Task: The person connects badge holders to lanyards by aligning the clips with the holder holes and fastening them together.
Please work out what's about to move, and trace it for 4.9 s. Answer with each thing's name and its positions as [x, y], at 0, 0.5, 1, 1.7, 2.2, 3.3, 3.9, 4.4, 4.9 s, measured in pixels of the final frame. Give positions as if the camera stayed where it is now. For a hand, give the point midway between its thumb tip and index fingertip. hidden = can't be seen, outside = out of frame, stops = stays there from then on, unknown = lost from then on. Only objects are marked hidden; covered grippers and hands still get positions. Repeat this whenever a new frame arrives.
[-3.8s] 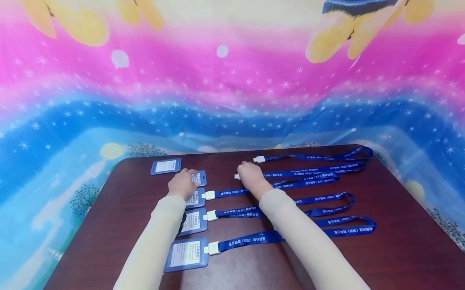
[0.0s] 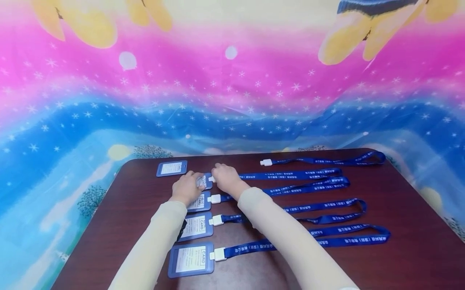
blue badge holder: [171, 168] [171, 168] [171, 168] [173, 167] [175, 167] [195, 166] [201, 166] stops
blue lanyard with white clip: [324, 162] [324, 162] [324, 162] [323, 160] [323, 161] [324, 160] [322, 161] [314, 161] [299, 162]
left hand: [206, 181] [204, 178] [198, 172] [177, 167] [178, 164] [199, 163] [206, 164] stops
right hand: [217, 179] [236, 166] [266, 159] [268, 162] [268, 163] [268, 163] [270, 164] [260, 163] [244, 163]

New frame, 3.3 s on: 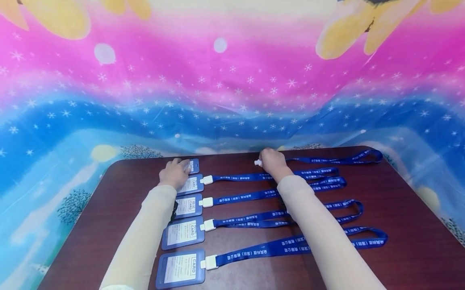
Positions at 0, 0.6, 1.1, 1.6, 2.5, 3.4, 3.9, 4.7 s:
blue lanyard with white clip: [320, 160] [319, 161] [310, 162] [294, 162] [273, 163] [267, 162] stops
right hand: [263, 163] [264, 164] [255, 162] [237, 163] [216, 165] [210, 165] stops

